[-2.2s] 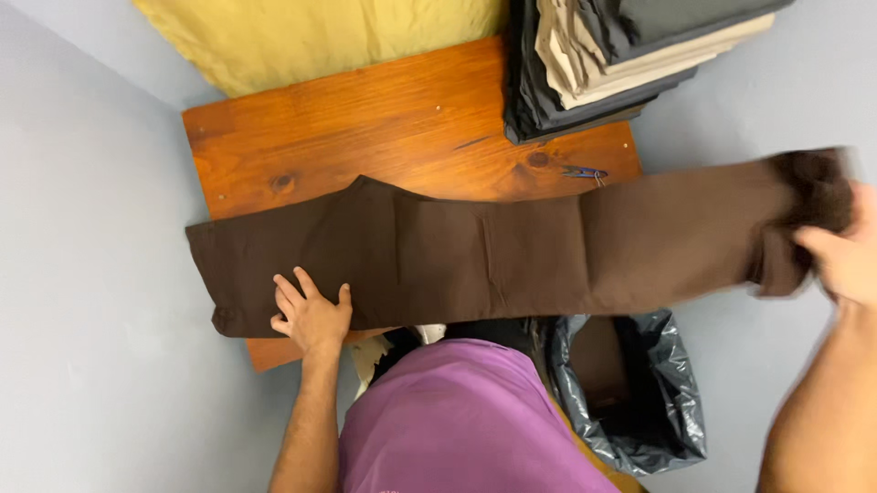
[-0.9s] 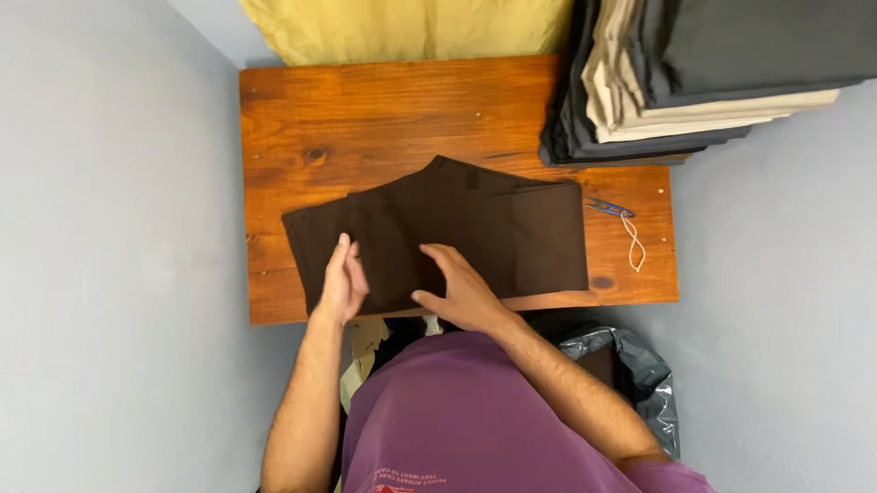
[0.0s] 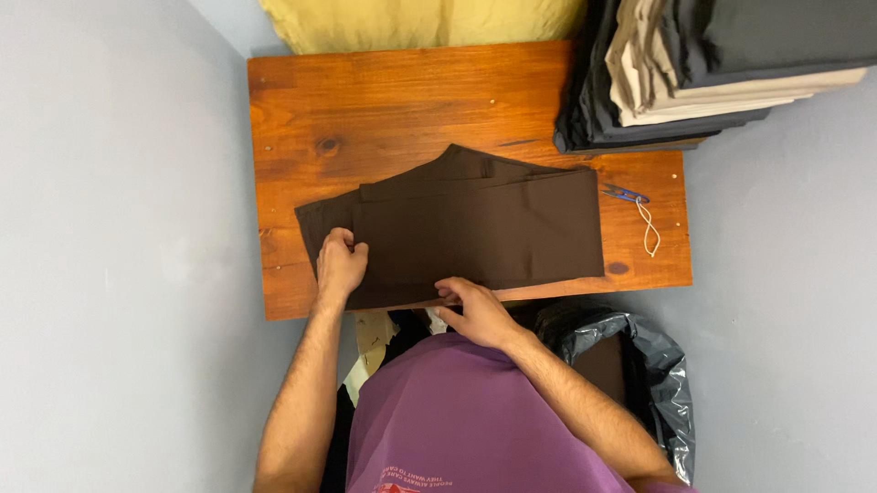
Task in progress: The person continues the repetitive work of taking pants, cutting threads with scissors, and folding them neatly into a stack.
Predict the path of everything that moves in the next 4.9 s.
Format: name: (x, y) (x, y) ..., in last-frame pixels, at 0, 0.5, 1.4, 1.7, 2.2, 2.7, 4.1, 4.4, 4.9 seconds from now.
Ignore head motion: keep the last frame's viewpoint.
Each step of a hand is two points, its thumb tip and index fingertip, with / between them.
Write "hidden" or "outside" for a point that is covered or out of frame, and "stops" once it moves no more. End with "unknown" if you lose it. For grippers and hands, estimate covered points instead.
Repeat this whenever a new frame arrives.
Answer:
dark brown pants: (459, 236) (460, 235) (461, 232) (460, 230) (461, 230) (447, 233) (460, 253) (473, 251) (466, 240)
left hand: (366, 248)/(359, 245) (376, 231)/(372, 229) (390, 215)/(357, 213) (383, 217)/(367, 219) (384, 238)/(375, 223) (346, 265)/(339, 265) (480, 211)/(477, 168) (467, 205)/(475, 168) (479, 177)/(480, 171)
right hand: (443, 319)/(439, 293) (418, 335)/(414, 307) (514, 185)/(516, 176) (511, 184)/(513, 181) (511, 186)/(514, 181) (479, 255)/(482, 238) (508, 232)/(522, 190) (539, 224)/(558, 220) (486, 260)/(493, 213)

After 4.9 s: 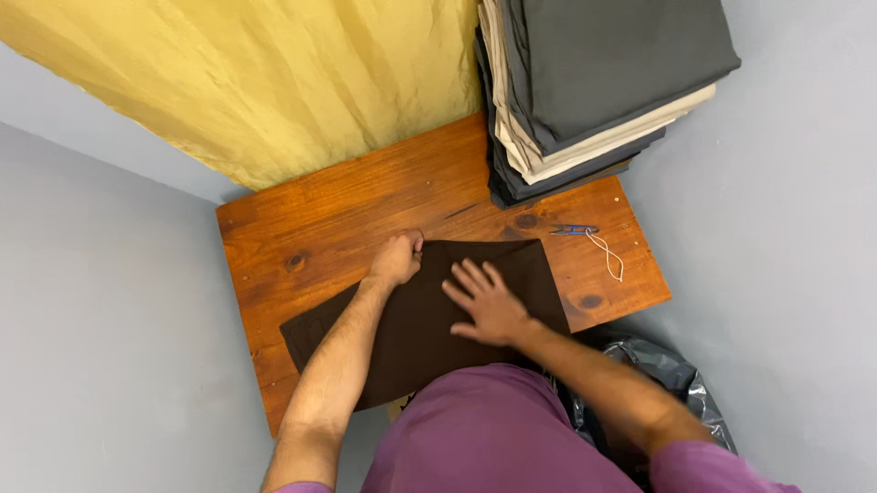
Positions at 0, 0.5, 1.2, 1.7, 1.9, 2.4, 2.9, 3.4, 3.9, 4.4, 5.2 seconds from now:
dark brown pants: (428, 318) (412, 325) (391, 339) (381, 333) (386, 334) (383, 335) (389, 331) (389, 342) (383, 324) (414, 311) outside
left hand: (424, 257)/(423, 252) (449, 296)/(433, 272) (303, 334)/(330, 324) (367, 356)/(355, 323) (378, 346)/(355, 309) (381, 352)/(348, 309) (371, 346)/(329, 313) (349, 373)/(334, 365) (331, 358)/(325, 343) (378, 336)/(370, 324) (545, 15)/(513, 26)
right hand: (451, 331)/(447, 285) (507, 280)/(536, 260) (318, 331)/(343, 314) (370, 377)/(383, 330) (372, 378)/(390, 328) (384, 323)/(411, 281) (409, 419)/(395, 369) (423, 407)/(400, 371) (440, 368)/(424, 345) (461, 328)/(470, 309) outside

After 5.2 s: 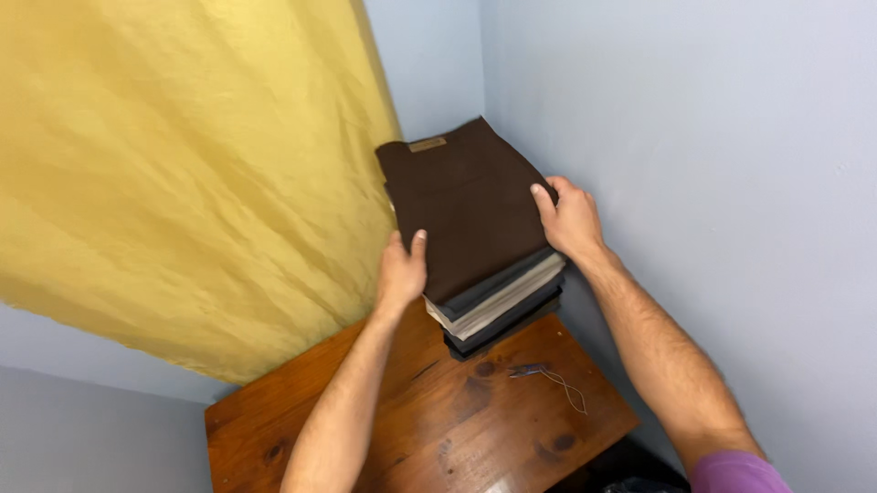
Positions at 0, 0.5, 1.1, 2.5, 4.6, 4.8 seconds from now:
dark brown pants: (469, 208) (465, 212) (456, 274) stops
left hand: (423, 237)/(410, 242) (383, 277)/(399, 281) outside outside outside outside
right hand: (534, 192)/(540, 187) (552, 223)/(570, 196) outside outside outside outside

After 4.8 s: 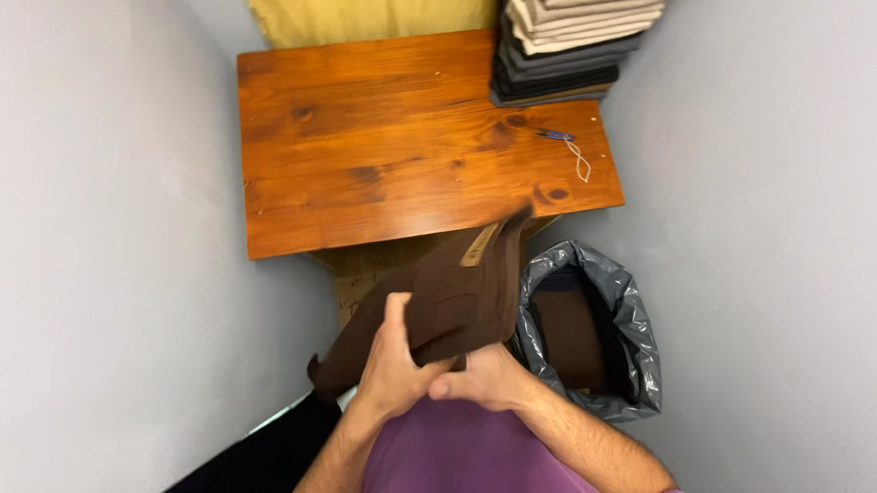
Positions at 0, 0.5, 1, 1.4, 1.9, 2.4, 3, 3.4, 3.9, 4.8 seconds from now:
dark brown pants: (438, 301) (425, 279) (383, 278) (367, 244) (364, 150) (371, 139) (368, 141) (359, 122) (350, 113) (344, 109)
blue thread snips with string loop: (556, 136) (556, 136) (556, 136) (556, 136) (556, 136) (556, 136) (547, 148) (516, 140) (410, 152) (412, 139)
left hand: (453, 360)/(424, 311) (423, 347)/(385, 289) (256, 289)/(279, 309) (207, 225)/(223, 262) (228, 148)/(239, 175) (338, 138)/(326, 131) (370, 116)/(368, 112) (371, 125)/(369, 118) (376, 138)/(375, 130) (379, 132)/(376, 127)
right hand: (434, 387)/(420, 349) (422, 330)/(423, 322) (522, 238)/(506, 246) (532, 180)/(526, 211) (499, 102)/(499, 118) (514, 134)/(520, 117) (540, 149)/(546, 135) (507, 135)/(503, 129) (374, 129)/(376, 113) (388, 123)/(395, 109)

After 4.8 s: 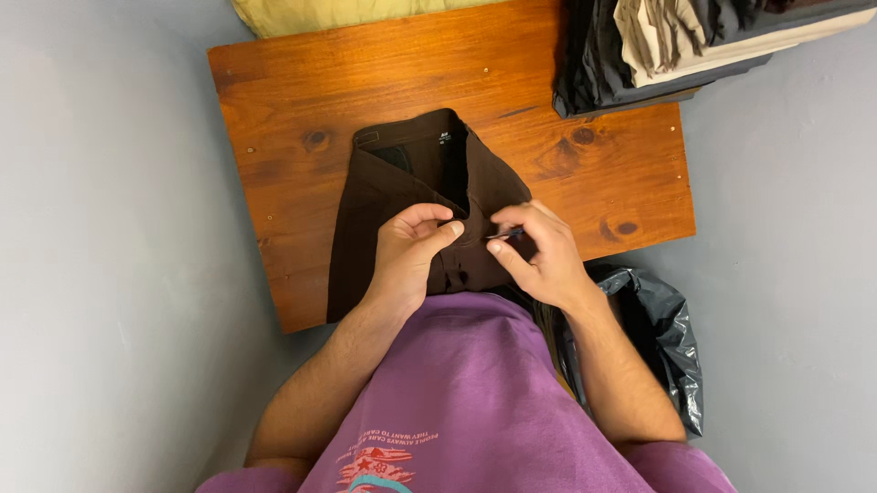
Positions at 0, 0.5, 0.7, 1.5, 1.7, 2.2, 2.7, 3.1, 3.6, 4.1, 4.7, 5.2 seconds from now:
blue thread snips with string loop: (504, 234) (481, 238) (475, 236) (476, 236) (473, 237) (487, 234) (476, 237) (478, 238) (501, 233) (539, 219) (493, 226) (506, 239)
left hand: (463, 232)/(453, 216) (460, 231)/(454, 220) (460, 231)/(455, 221) (460, 231)/(455, 222) (459, 231)/(453, 221) (458, 232)/(454, 222) (458, 232)/(454, 224) (458, 233)/(455, 223) (454, 233)/(452, 215) (452, 230)/(452, 218) (450, 222)/(458, 220) (443, 253)/(448, 270)
right hand: (490, 242)/(497, 219) (480, 257)/(485, 229) (471, 254)/(481, 231) (475, 251)/(482, 235) (474, 250)/(482, 235) (488, 246)/(493, 238) (477, 247)/(484, 239) (478, 244)/(486, 243) (465, 250)/(478, 233) (511, 207)/(506, 206) (456, 236)/(458, 228) (470, 243)/(476, 238)

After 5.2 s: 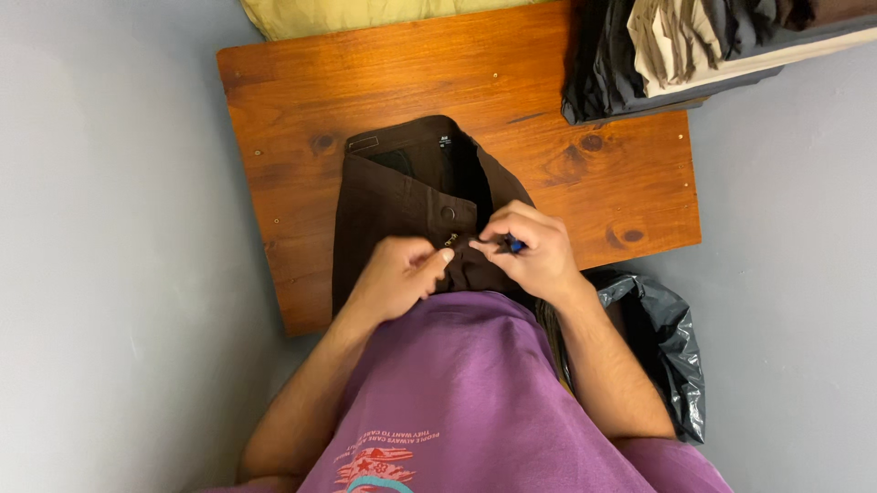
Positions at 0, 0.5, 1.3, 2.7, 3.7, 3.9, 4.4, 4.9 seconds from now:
blue thread snips with string loop: (510, 245) (516, 286) (489, 285) (487, 265) (478, 272) (486, 273) (491, 269) (494, 267)
left hand: (447, 258)/(451, 274) (472, 278)/(482, 280) (474, 286)/(475, 298) (482, 287)/(483, 300) (471, 283)/(470, 301) stops
right hand: (474, 248)/(480, 244) (497, 268)/(499, 277) (462, 278)/(462, 275) (485, 273)/(480, 264) (483, 278)/(479, 271) (485, 278)/(483, 270) (490, 280)/(488, 263) (493, 276)/(489, 265)

